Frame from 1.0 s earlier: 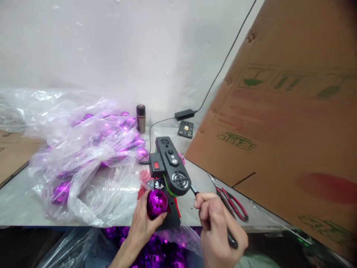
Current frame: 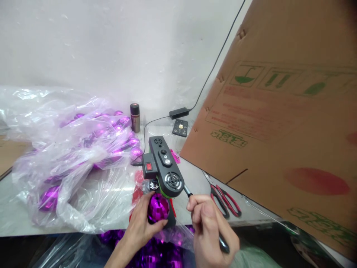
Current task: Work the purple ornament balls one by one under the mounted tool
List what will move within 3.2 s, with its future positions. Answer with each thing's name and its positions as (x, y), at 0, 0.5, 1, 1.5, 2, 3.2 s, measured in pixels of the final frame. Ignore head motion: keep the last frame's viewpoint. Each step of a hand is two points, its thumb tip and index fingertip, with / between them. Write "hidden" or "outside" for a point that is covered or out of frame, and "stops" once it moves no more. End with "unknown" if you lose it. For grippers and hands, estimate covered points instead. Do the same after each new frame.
purple faceted ornament ball: (159, 208) (149, 201) (158, 206) (159, 207) stops
metal tool lever with black grip: (193, 199) (193, 198) (194, 198) (193, 197) (192, 198) (189, 206)
left hand: (161, 218)/(153, 193) (151, 203)/(143, 188) (159, 215)/(152, 194) (160, 216)/(152, 196) (160, 217)/(155, 194) (164, 213)/(158, 192)
right hand: (203, 204)/(193, 229) (205, 200)/(195, 229) (206, 200)/(195, 229) (206, 198)/(195, 227) (206, 199)/(196, 228) (204, 214)/(187, 233)

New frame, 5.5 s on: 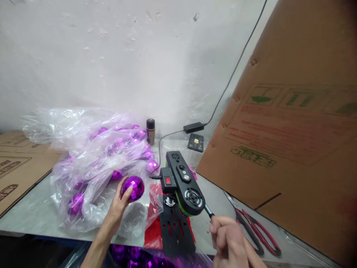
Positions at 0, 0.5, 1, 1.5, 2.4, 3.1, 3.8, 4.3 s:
purple faceted ornament ball: (133, 188) (165, 220) (173, 225) (172, 228) (171, 226) (176, 226) stops
metal tool lever with black grip: (214, 220) (217, 219) (218, 217) (217, 217) (218, 217) (216, 220) (213, 228) (211, 228)
left hand: (129, 184)/(129, 178) (172, 227)/(157, 207) (176, 237)/(165, 210) (176, 239)/(162, 213) (176, 232)/(165, 210) (181, 235)/(170, 208) stops
right hand: (226, 222)/(220, 251) (230, 222)/(223, 255) (232, 217)/(224, 253) (231, 219)/(223, 253) (233, 220)/(223, 254) (235, 229)/(223, 259) (231, 240)/(212, 260) (231, 242)/(210, 260)

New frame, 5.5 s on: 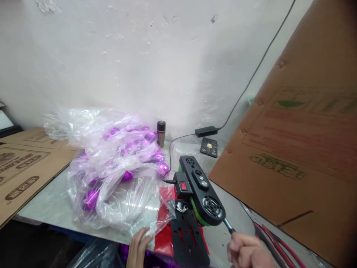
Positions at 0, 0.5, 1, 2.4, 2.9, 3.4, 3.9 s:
purple faceted ornament ball: (127, 176) (127, 167) (139, 189) (190, 232) stops
left hand: (149, 235)/(149, 221) (132, 168)/(126, 163) (136, 183)/(137, 181) (190, 243)/(180, 214) (194, 245)/(181, 214) stops

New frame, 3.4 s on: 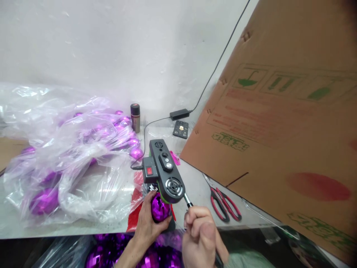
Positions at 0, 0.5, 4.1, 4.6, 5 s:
purple faceted ornament ball: (136, 153) (136, 153) (125, 162) (134, 207) (151, 209)
left hand: (164, 215)/(154, 193) (164, 214)/(154, 192) (123, 161)/(122, 158) (127, 205)/(128, 195) (154, 215)/(140, 197)
right hand: (208, 220)/(190, 240) (206, 221)/(188, 240) (203, 216)/(189, 235) (207, 204)/(198, 235) (206, 210)/(197, 239)

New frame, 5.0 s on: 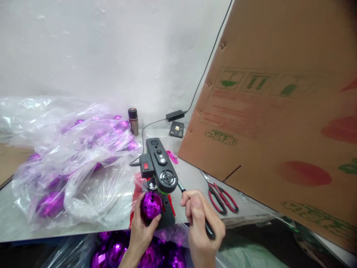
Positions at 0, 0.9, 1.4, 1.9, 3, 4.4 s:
purple faceted ornament ball: (152, 206) (159, 204) (160, 205) (160, 205) (161, 204) hidden
left hand: (155, 212)/(141, 196) (162, 212)/(152, 191) (164, 213)/(155, 191) (164, 213)/(155, 191) (163, 211)/(156, 191) (116, 214)/(119, 205)
right hand: (195, 196)/(189, 222) (195, 190)/(190, 219) (195, 201)/(185, 225) (198, 205)/(184, 225) (195, 209)/(183, 226) (192, 196)/(187, 220)

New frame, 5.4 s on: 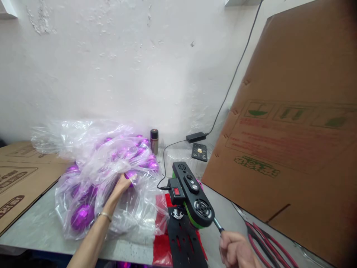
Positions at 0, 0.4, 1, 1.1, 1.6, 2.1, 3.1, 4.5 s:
purple faceted ornament ball: (131, 178) (143, 223) (175, 240) (178, 243) (184, 240) (186, 241) (187, 239) hidden
metal tool lever with black grip: (222, 228) (222, 225) (227, 232) (227, 232) (227, 231) (225, 237) (224, 239) (225, 235)
left hand: (134, 173)/(130, 173) (130, 209)/(140, 209) (183, 249)/(164, 224) (185, 252)/(168, 225) (191, 250)/(177, 220) stops

